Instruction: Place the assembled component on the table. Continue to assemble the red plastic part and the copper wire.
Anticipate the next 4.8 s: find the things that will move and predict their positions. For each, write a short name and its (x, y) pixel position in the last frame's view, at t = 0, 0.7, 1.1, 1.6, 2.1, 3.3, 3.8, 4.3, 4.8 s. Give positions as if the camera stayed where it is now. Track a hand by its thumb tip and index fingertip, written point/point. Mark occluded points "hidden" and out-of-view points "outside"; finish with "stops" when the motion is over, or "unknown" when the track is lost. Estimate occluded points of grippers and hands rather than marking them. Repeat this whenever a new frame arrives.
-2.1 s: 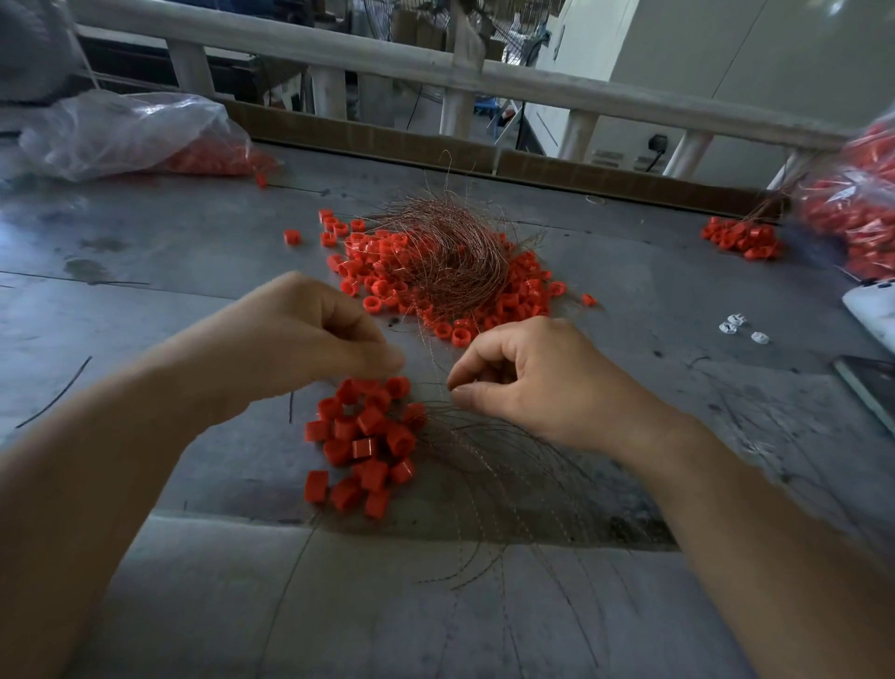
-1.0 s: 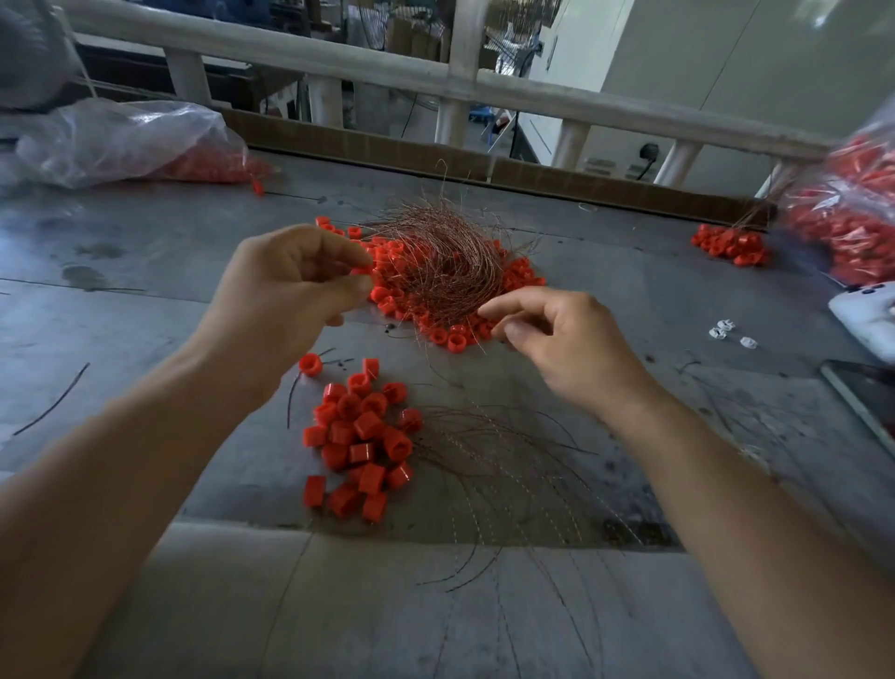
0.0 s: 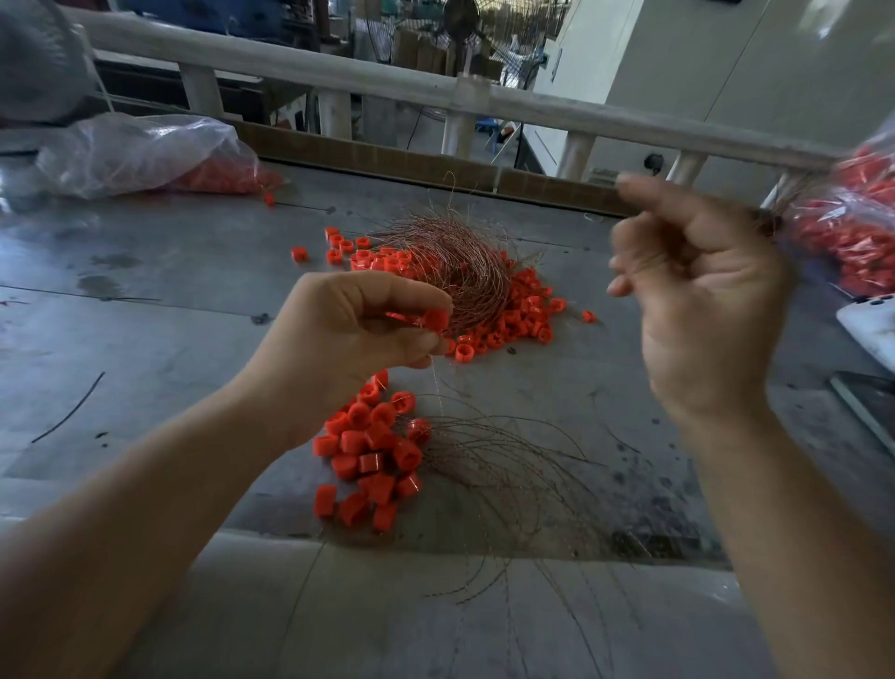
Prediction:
red plastic cap: (436, 319) (439, 317) (438, 316) (452, 320) (457, 323) (456, 330) (456, 317) stops
thin copper wire: (483, 307) (488, 303) (493, 304) (469, 334) (475, 333) (476, 336) (480, 332) (483, 376) (483, 375)
left hand: (437, 349)/(455, 303) (435, 335)/(469, 309) (444, 351)/(471, 306) (449, 361)/(479, 307) (438, 352)/(482, 304) (443, 356)/(485, 308) (441, 350)/(477, 311) (444, 351)/(477, 324) (437, 348)/(473, 320)
right hand: (613, 213)/(635, 162) (492, 305)/(490, 295) (488, 306)/(495, 295) (464, 343)/(467, 334) (470, 339)/(474, 336) (470, 343)/(474, 338) (477, 338)/(498, 310) (525, 308)/(531, 308) (539, 337)/(532, 300)

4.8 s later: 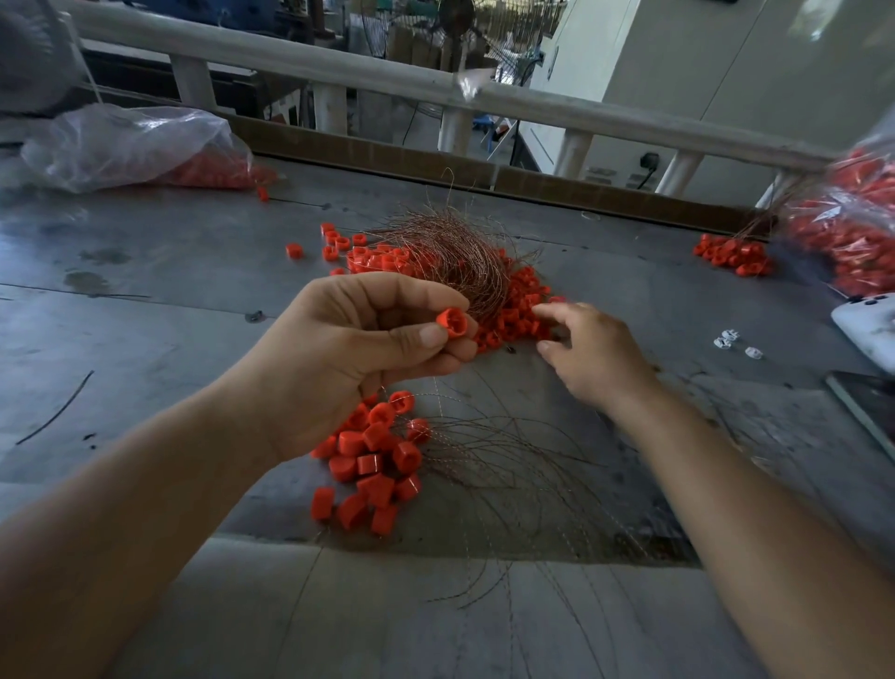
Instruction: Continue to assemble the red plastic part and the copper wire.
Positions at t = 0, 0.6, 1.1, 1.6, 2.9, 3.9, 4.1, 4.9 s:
red plastic cap: (452, 322) (455, 328) (454, 333) (453, 339) (440, 333) (443, 337) (442, 341) (456, 360)
thin copper wire: (482, 378) (486, 385) (482, 390) (483, 394) (472, 395) (467, 397) (465, 402) hidden
small red plastic insert: hidden hidden (544, 321) (518, 311) (462, 331) (451, 337) (450, 341) (462, 360)
left hand: (435, 350)/(472, 322) (439, 356)/(479, 326) (442, 358)/(478, 332) (440, 361)/(477, 331) (437, 356)/(472, 322) (443, 361)/(459, 330) (440, 364)/(464, 337) (444, 370)/(474, 332)
right hand: (536, 338)/(529, 300) (527, 341)/(525, 322) (543, 300)/(540, 315) (511, 299)/(498, 292) (445, 347)/(450, 317) (439, 349)/(438, 318) (436, 355)/(439, 320) (424, 376)/(420, 354)

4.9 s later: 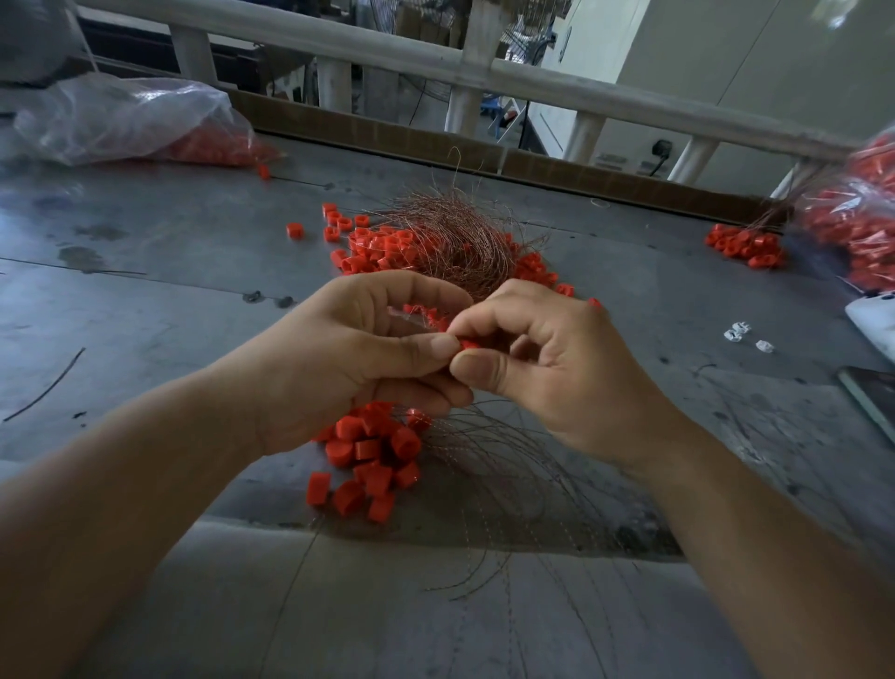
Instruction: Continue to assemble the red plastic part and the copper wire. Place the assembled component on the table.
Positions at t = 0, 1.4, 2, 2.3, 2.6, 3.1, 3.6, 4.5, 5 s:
red plastic cap: (466, 344) (420, 323) (396, 420) stops
thin copper wire: hidden (459, 345) (447, 436) (446, 439) (457, 444) hidden hidden hidden hidden
small red plastic insert: (471, 344) (420, 322) (393, 419) (397, 417) (399, 420) (399, 420) (399, 420) hidden hidden
red plastic cap: hidden hidden hidden hidden (337, 278) hidden hidden (445, 305) (441, 316)
thin copper wire: hidden hidden hidden hidden hidden hidden hidden (496, 284) (467, 319)
left hand: (454, 353)/(485, 315) (416, 276)/(430, 252) (356, 296)/(365, 256) (361, 299)/(372, 269) (344, 271)/(361, 258) (391, 282)/(410, 274) (389, 284)/(409, 270) (456, 345)/(475, 301) (465, 362)/(470, 309)
right hand: (432, 360)/(429, 337) (450, 358)/(452, 361) (428, 418)/(424, 412) (421, 419)/(420, 412) (469, 334)/(475, 344) (474, 360)/(417, 350) (455, 361)/(436, 346) (500, 279)/(494, 261) (454, 330)/(469, 306)

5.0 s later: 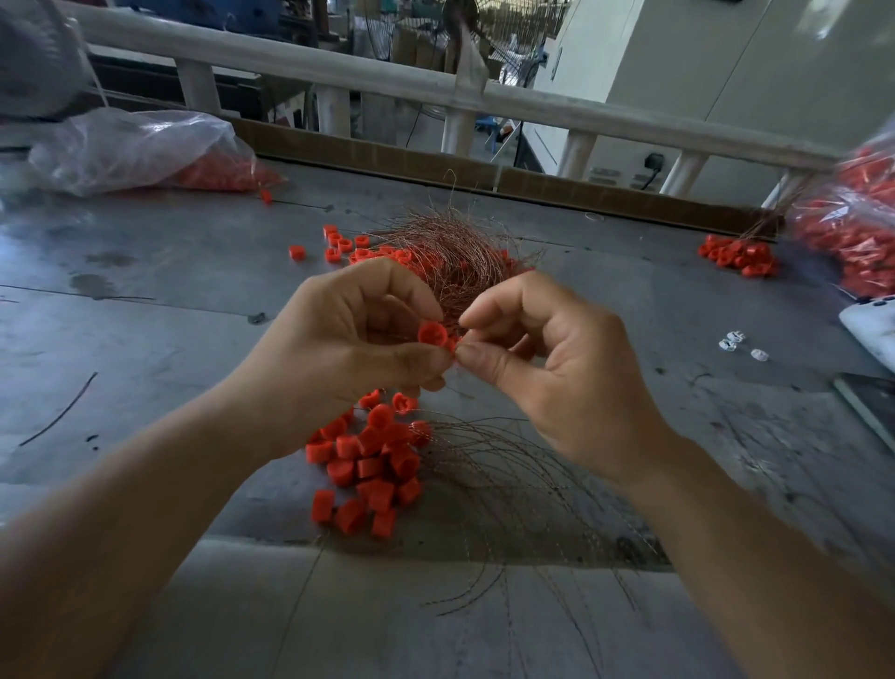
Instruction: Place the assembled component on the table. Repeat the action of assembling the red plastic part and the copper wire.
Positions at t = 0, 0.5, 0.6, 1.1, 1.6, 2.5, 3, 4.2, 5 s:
red plastic cap: (432, 335) (439, 333) (439, 334) (437, 334) (443, 331) (449, 323) (462, 334) (447, 327) (443, 332)
thin copper wire: (456, 337) (465, 337) (464, 338) (462, 337) (465, 338) (476, 330) (484, 346) (474, 376) (471, 377)
small red plastic insert: hidden hidden hidden hidden hidden hidden hidden (528, 322) (468, 325)
left hand: (455, 379)/(459, 328) (450, 373)/(464, 322) (452, 376)/(462, 321) (455, 375)/(472, 326) (447, 370)/(472, 313) (425, 348)/(470, 305) (439, 360)/(471, 327) (430, 352)/(463, 332) (435, 350)/(470, 319)
right hand: (445, 348)/(457, 326) (460, 341)/(474, 320) (456, 344)/(469, 322) (465, 336)/(470, 311) (458, 341)/(470, 321) (475, 331)/(490, 309) (444, 363)/(488, 322) (523, 319)/(510, 303) (453, 340)/(449, 301)

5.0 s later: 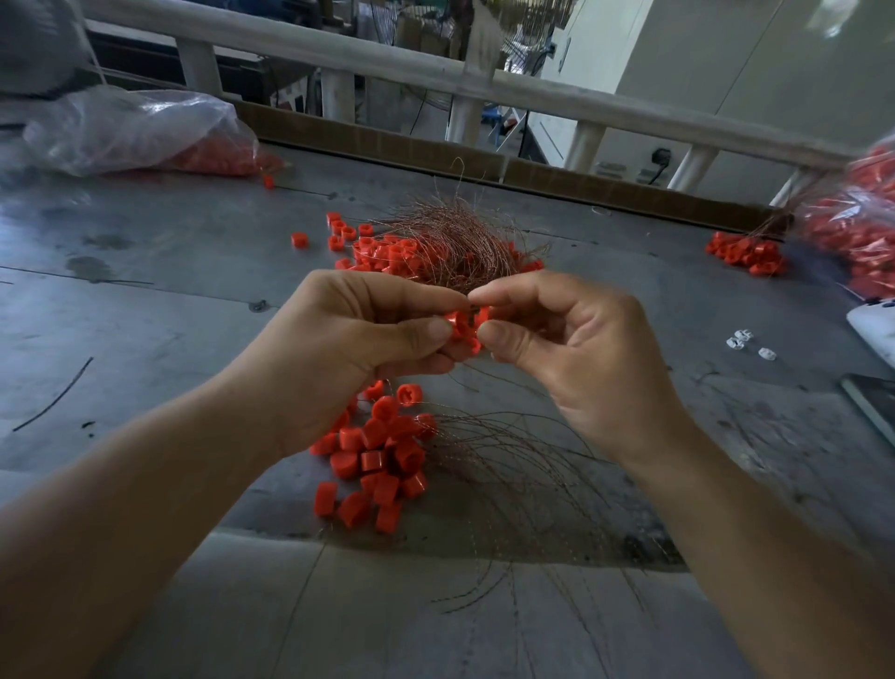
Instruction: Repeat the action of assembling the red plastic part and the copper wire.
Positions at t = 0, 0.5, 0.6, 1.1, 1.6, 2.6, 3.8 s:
red plastic cap: (456, 325) (450, 331) (452, 331) (456, 337) (458, 345) (478, 355) (391, 298)
thin copper wire: (485, 372) (480, 379) (480, 380) hidden hidden hidden (477, 321)
small red plastic insert: (482, 318) (461, 329) (462, 330) (464, 336) (464, 345) (483, 355) (396, 299)
left hand: (448, 344)/(485, 312) (446, 353)/(471, 328) (452, 353)/(477, 328) (454, 359)/(484, 332) (452, 362)/(483, 334) (506, 391)/(501, 298) (387, 286)/(421, 219)
right hand: (466, 333)/(463, 293) (448, 350)/(446, 312) (449, 350)/(449, 314) (452, 351)/(452, 306) (450, 360)/(449, 325) (446, 362)/(445, 351) (481, 319)/(478, 321)

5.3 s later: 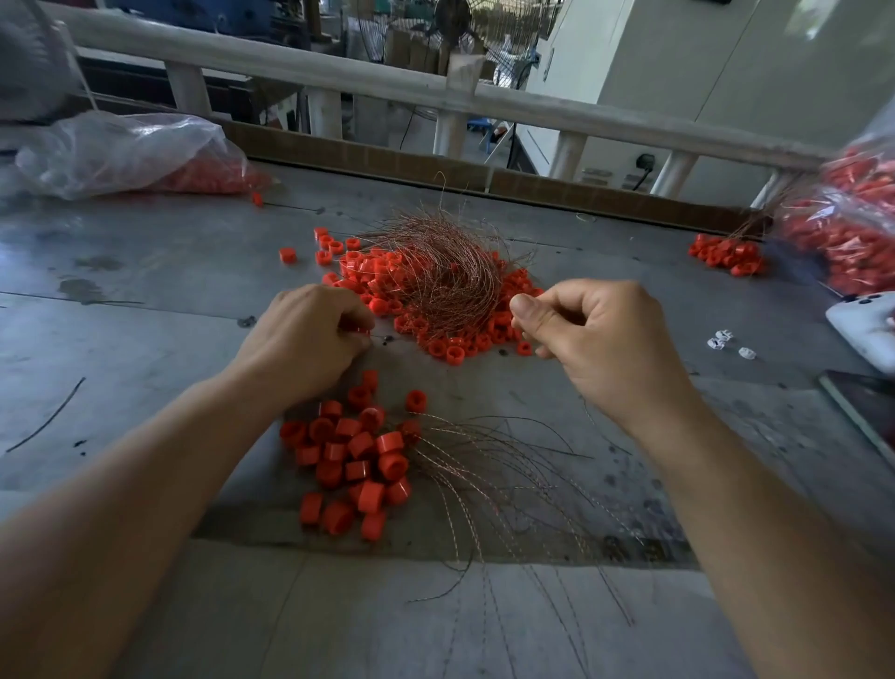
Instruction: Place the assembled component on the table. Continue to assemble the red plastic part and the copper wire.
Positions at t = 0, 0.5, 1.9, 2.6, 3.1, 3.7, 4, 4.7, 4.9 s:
red plastic cap: hidden hidden (449, 295) (426, 275) (429, 308) (443, 313) (452, 325) stops
thin copper wire: hidden hidden (477, 333) (464, 336) (489, 303) (482, 314) stops
left hand: (362, 321)/(372, 306) (454, 360)/(460, 364) (440, 293)/(467, 301) (418, 284)/(446, 276) (437, 350)/(452, 297) (433, 341)/(476, 298) (442, 364)/(480, 325) (433, 353)/(476, 313) (438, 351)/(477, 318)
right hand: (507, 293)/(514, 328) (483, 345)/(497, 362) (455, 348)/(454, 338) (456, 346)/(456, 336) (491, 304)/(493, 303) (480, 308)/(488, 314) (474, 319)/(480, 320) stops

